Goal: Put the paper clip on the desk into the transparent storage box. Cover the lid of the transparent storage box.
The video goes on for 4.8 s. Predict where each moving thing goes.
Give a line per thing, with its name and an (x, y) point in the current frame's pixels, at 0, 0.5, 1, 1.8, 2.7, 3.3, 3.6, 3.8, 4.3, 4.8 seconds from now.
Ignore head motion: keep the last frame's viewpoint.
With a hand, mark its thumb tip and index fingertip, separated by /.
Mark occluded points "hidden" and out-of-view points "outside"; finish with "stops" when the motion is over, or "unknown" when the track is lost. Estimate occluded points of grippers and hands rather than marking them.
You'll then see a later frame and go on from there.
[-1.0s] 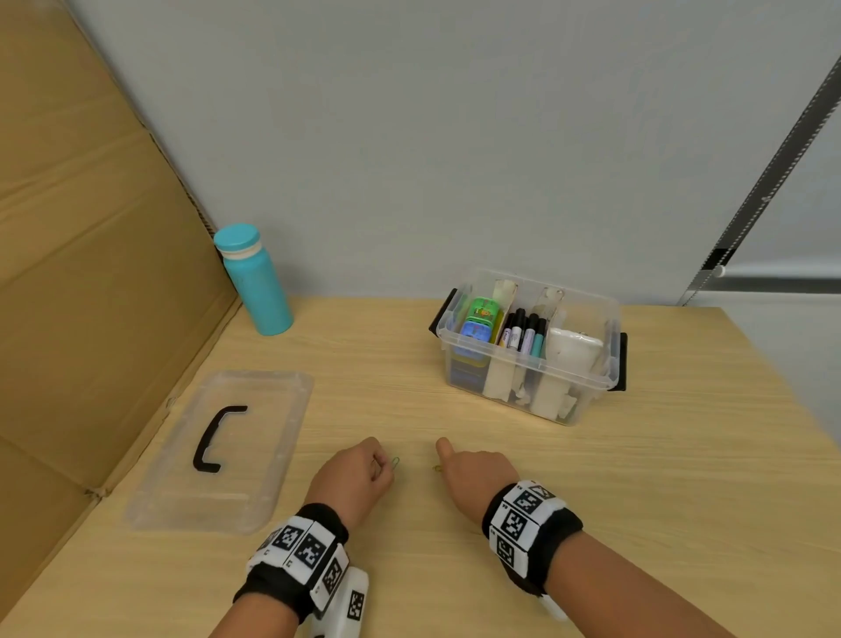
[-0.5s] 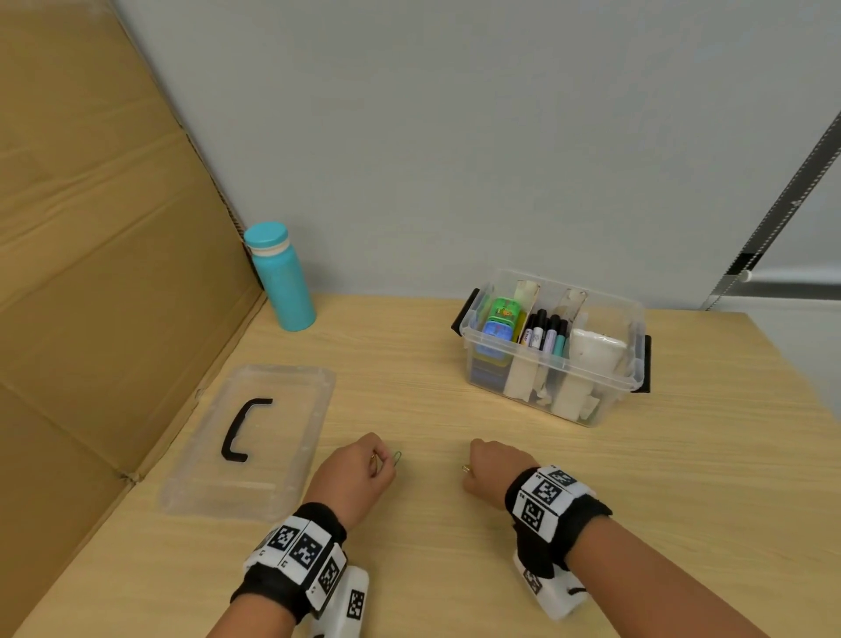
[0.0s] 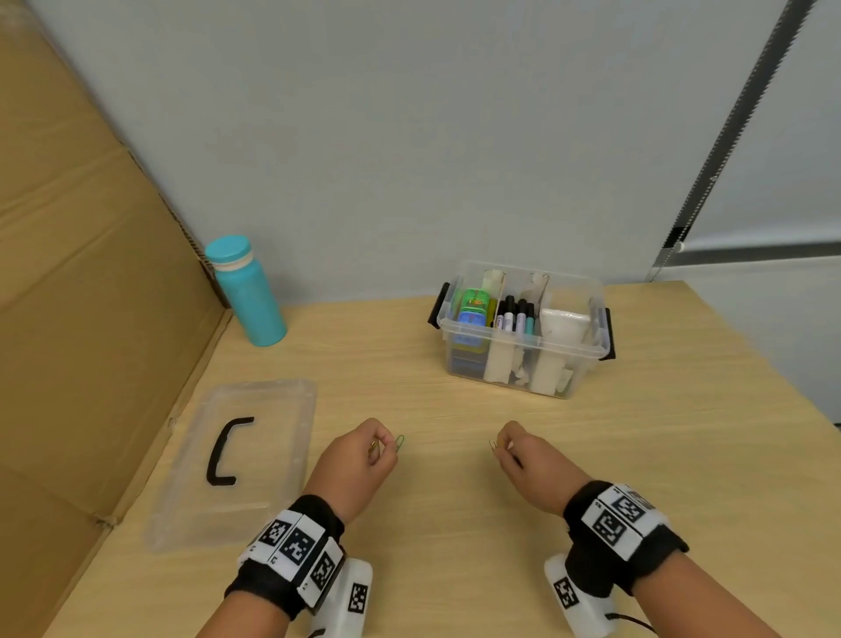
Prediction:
green paper clips: (398, 442) (444, 405) (448, 412) hidden hidden hidden hidden hidden hidden hidden
clear lid with black handle: (238, 459) (238, 459) (238, 459) (238, 459) (238, 459) (238, 459) (238, 459) (248, 449) (284, 434) (424, 340)
left hand: (395, 445)/(392, 454) (441, 409)/(439, 417) (444, 415)/(444, 425) (553, 337)/(546, 339) (559, 315)/(567, 308) (271, 443)/(240, 421) (236, 446)/(193, 427) (230, 436)/(188, 426) (232, 402)/(214, 403) (376, 303)/(374, 268)
right hand: (493, 448)/(498, 457) (572, 317)/(575, 323) (545, 325)/(550, 325) (590, 331)/(593, 301) (593, 332)/(597, 300) (432, 407)/(416, 369) (319, 430)/(319, 398) (302, 430)/(307, 396) (324, 386)/(337, 346) (458, 292)/(481, 285)

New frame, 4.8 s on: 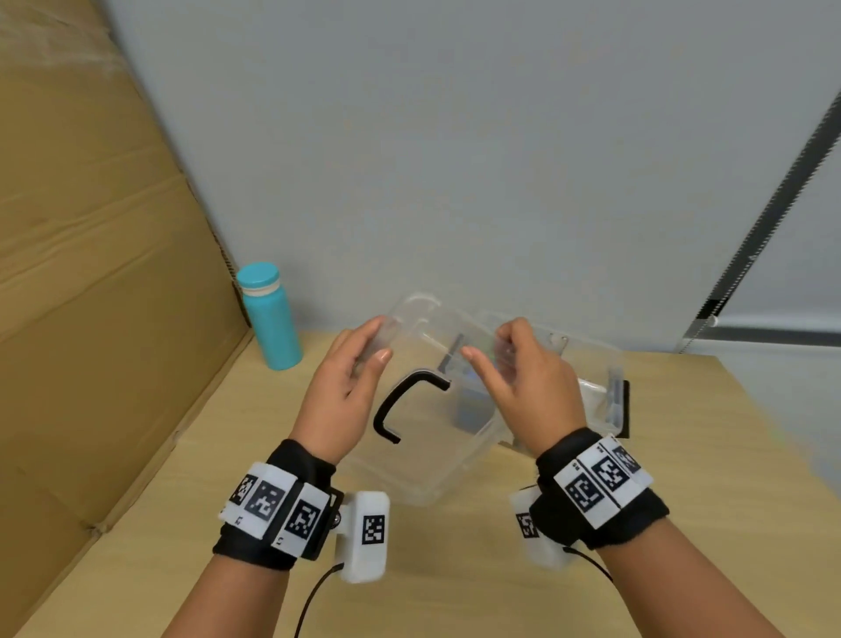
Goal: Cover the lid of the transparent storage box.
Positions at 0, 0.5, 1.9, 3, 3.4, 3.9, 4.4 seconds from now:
clear lid with black handle: (423, 397) (555, 351) (519, 370) stops
transparent storage box: (541, 388) (541, 388) (513, 399) stops
left hand: (383, 352)/(386, 317) (482, 347)/(451, 303) (484, 376)/(422, 364) (498, 391)/(449, 353) (513, 379)/(439, 334) (508, 374)/(444, 328) (506, 373)/(447, 326)
right hand: (464, 352)/(490, 346) (635, 361)/(631, 364) (546, 369)/(591, 345) (541, 373)/(588, 346) (541, 374)/(585, 343) (537, 362)/(597, 360) (542, 362)/(591, 361)

